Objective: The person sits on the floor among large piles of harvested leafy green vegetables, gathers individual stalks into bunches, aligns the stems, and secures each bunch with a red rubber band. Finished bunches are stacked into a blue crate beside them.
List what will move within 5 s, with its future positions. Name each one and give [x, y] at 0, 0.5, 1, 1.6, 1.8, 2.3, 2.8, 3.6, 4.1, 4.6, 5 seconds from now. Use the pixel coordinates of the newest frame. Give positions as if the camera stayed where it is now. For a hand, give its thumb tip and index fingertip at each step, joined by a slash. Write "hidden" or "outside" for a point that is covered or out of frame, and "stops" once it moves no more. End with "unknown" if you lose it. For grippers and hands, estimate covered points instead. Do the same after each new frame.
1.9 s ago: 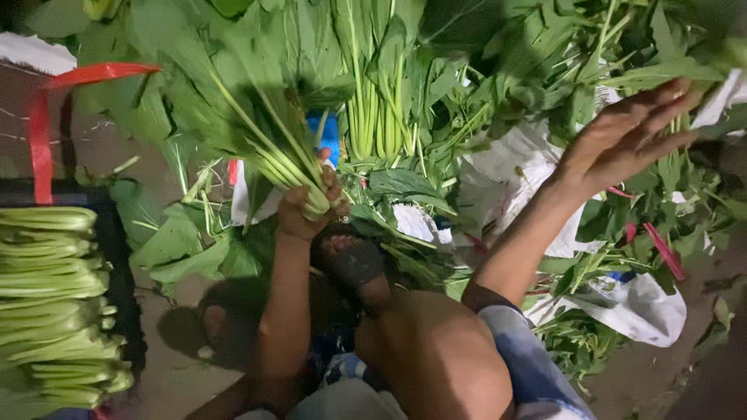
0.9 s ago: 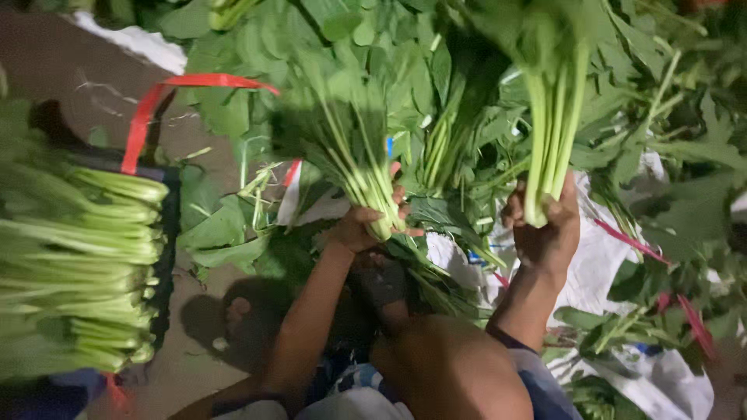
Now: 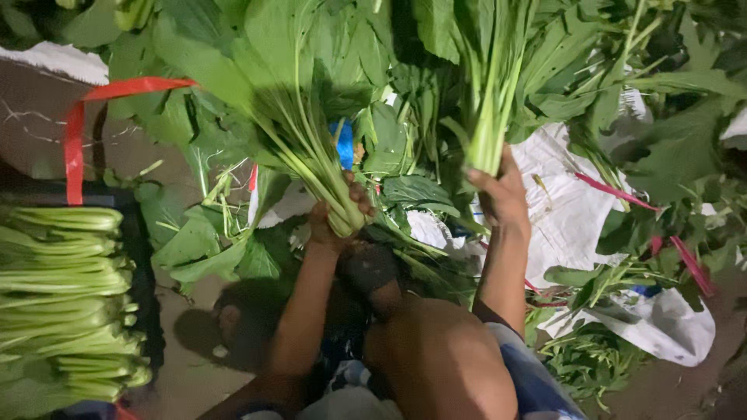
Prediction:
bunch of leafy greens: [301, 134] [303, 137] [319, 138] [291, 166] [267, 147] [286, 145] [290, 140] [319, 111] [324, 106] [332, 90] [462, 77]
thick-stemmed green plant: [496, 76] [450, 77] [342, 142] [325, 183] [307, 152] [311, 150] hidden hidden hidden hidden hidden
small leafy green plant: hidden hidden [405, 87] [409, 76] [454, 63] [441, 78] [390, 110] hidden hidden hidden hidden
left hand: [323, 202]/[349, 177] [352, 209]/[367, 179] [333, 197]/[363, 163] [291, 228]/[335, 177] [291, 222]/[338, 172] [309, 206]/[349, 164] [347, 201]/[370, 172] [382, 204]/[400, 171] [416, 162]/[419, 126] [400, 179]/[407, 159] [347, 162]/[335, 133]
right hand: [466, 171]/[479, 136] [425, 177]/[460, 151] [434, 244]/[443, 203] [403, 132]/[410, 120] [465, 122]/[466, 118] [451, 146]/[465, 131] [420, 168]/[448, 129] [406, 155]/[407, 151] [441, 125]/[425, 127] [409, 144]/[420, 130] [377, 149]/[391, 120]

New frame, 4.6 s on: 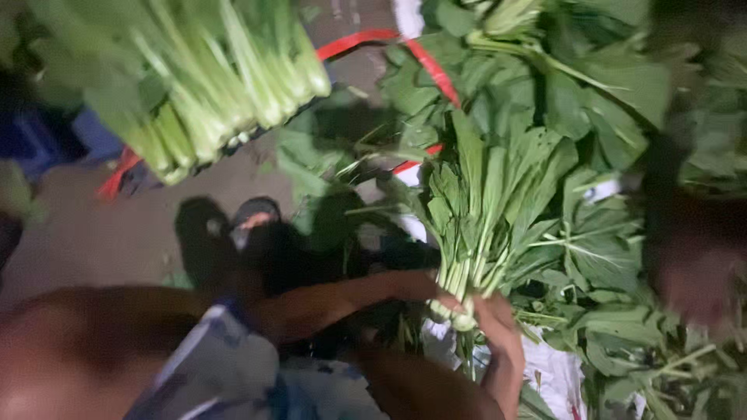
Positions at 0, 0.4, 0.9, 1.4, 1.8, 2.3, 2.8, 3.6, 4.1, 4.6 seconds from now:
bunch of leafy greens: [490, 222] [579, 315] [499, 201] [422, 8] [260, 26] [229, 15] outside [281, 7] stops
bunch of long-stemmed greens: hidden hidden hidden hidden hidden hidden hidden [560, 49] [571, 23] [613, 58]
left hand: [459, 310]/[467, 300] [445, 262]/[449, 234] [490, 244]/[495, 213] [391, 79]/[353, 68] [277, 81]/[253, 95] [258, 107]/[273, 98] [288, 58]/[302, 48] [449, 32]/[435, 37] [535, 14]/[516, 31] [581, 110]/[582, 79]
right hand: [476, 294]/[484, 290] [456, 272]/[478, 265] [467, 251]/[467, 248] [457, 145]/[474, 116] [286, 95]/[320, 82] [293, 67]/[308, 47] [278, 110]/[320, 79] [515, 60]/[511, 49] [510, 64]/[508, 52] [513, 129]/[515, 118]

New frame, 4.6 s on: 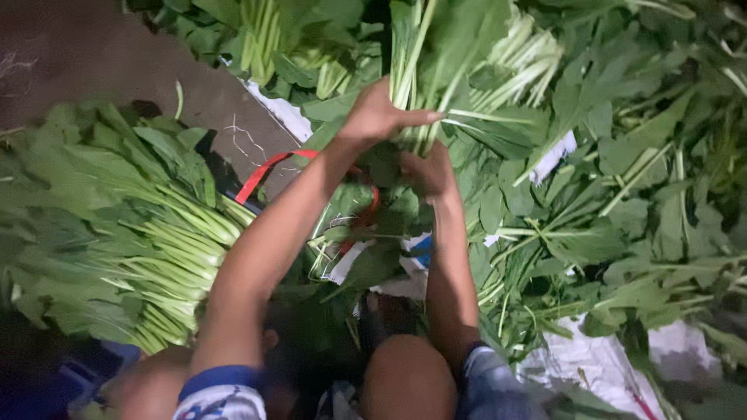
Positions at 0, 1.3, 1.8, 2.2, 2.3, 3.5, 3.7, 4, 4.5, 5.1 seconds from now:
bunch of long-stemmed greens: [430, 64] [522, 131] [590, 247] [694, 297] [698, 273] [439, 156] [456, 182] [438, 184] [431, 172] [462, 192]
left hand: [431, 119]/[422, 90] [481, 228]/[466, 185] [495, 201]/[496, 147] [487, 200]/[504, 178] [506, 240]/[531, 206] [328, 207]/[366, 206] [377, 225]/[403, 232] [373, 224]/[382, 221] [333, 287]/[340, 295] [411, 254]/[408, 237]
right hand: [402, 154]/[401, 142] [550, 268]/[546, 255] [521, 315]/[512, 286] [630, 324]/[618, 297] [649, 309]/[640, 282] [465, 256]/[464, 240] [421, 269]/[424, 260] [406, 258]/[402, 241] [404, 249]/[387, 224] [402, 282]/[407, 259]

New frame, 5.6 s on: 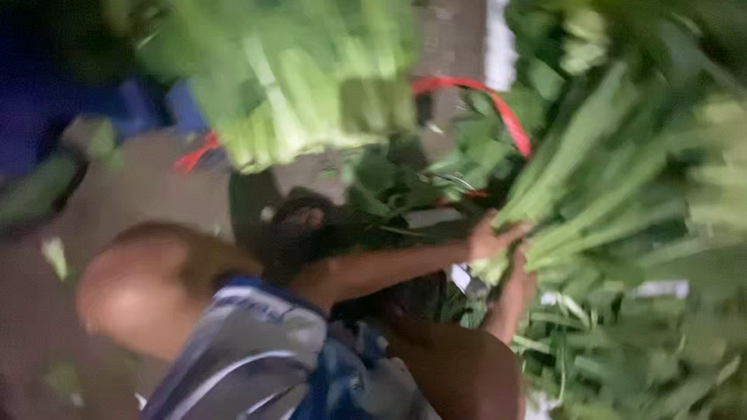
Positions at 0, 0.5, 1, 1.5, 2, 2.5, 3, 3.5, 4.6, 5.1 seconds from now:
bunch of long-stemmed greens: [584, 187] [477, 26] [300, 63] [299, 92] [252, 49] [202, 91] stops
bunch of broad-leaved greens: hidden hidden hidden hidden hidden [636, 95] [664, 64] [690, 102] [543, 225] [535, 212]
left hand: [529, 226]/[511, 216] [433, 86]/[441, 52] [281, 108]/[266, 92] [326, 127]/[327, 98] [278, 138]/[280, 110] [435, 72]/[449, 51] outside/[575, 11] [627, 130]/[598, 106] [485, 260]/[493, 271] [486, 231]/[485, 233]
right hand: [519, 246]/[523, 256] [420, 122]/[451, 99] [303, 127]/[323, 106] [340, 230]/[325, 192] [325, 289]/[320, 284] [590, 114]/[588, 108] [584, 67]/[569, 76] [623, 145]/[607, 127] [502, 283]/[525, 287] [490, 265]/[520, 271]

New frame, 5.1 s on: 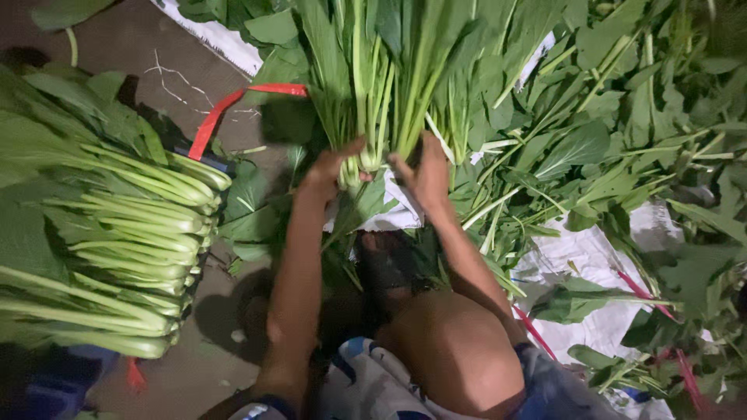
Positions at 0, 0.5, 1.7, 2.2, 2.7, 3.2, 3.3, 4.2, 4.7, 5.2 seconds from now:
bunch of broad-leaved greens: [379, 82] [386, 111] [315, 95] [381, 113] [335, 142] [306, 135] [317, 136] [323, 150] [327, 153] [318, 155]
thin leaf stalk: hidden hidden hidden hidden hidden hidden hidden [491, 121] [516, 118] [692, 182]
left hand: [360, 139]/[370, 138] [387, 183]/[384, 173] [314, 138]/[338, 147] [384, 179]/[388, 169] [354, 199]/[384, 183] [322, 199]/[359, 173] [331, 195]/[369, 172] [356, 207]/[381, 199] [322, 217]/[381, 183] [329, 202]/[373, 182]
right hand: [397, 156]/[422, 133] [406, 186]/[408, 169] [496, 184]/[489, 137] [406, 208]/[397, 160] [412, 191]/[409, 164] [503, 150]/[493, 149] [484, 149]/[481, 143] [549, 147]/[543, 143] [480, 135]/[481, 143] [483, 158]/[484, 158]

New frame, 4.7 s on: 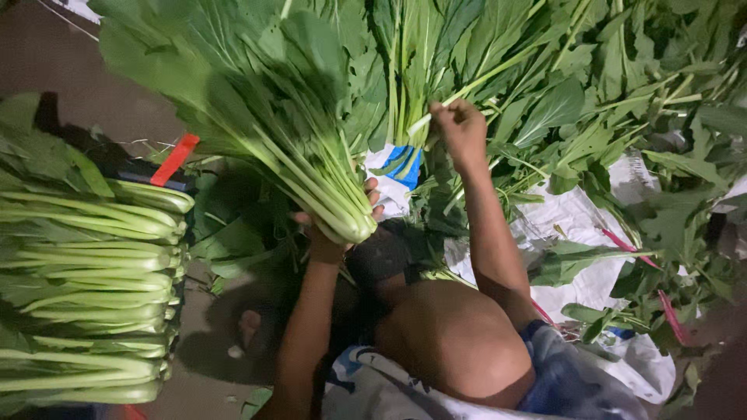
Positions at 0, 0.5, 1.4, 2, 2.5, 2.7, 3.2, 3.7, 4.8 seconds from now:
bunch of broad-leaved greens: [286, 146] [277, 149] [258, 144] [257, 140] [253, 144] [247, 141] [252, 135] [273, 131] [286, 152]
thin leaf stalk: [479, 82] [658, 130] stops
leafy green plant: [420, 58] [420, 58] [441, 31] [614, 10] outside outside outside outside [417, 43]
left hand: [293, 216]/[349, 168] [298, 198]/[340, 169] [280, 185]/[313, 152] [278, 185]/[312, 163] [273, 190]/[311, 168] [276, 187]/[310, 154] [275, 180]/[310, 145] [330, 185]/[360, 146] [295, 175]/[339, 146]
right hand: [445, 103]/[446, 112] [450, 126]/[451, 125] [428, 112]/[431, 111] [557, 82]/[571, 77] [643, 53]/[652, 53] [534, 77]/[548, 69] [562, 78]/[583, 61] [476, 117]/[498, 91] [413, 108]/[418, 90]

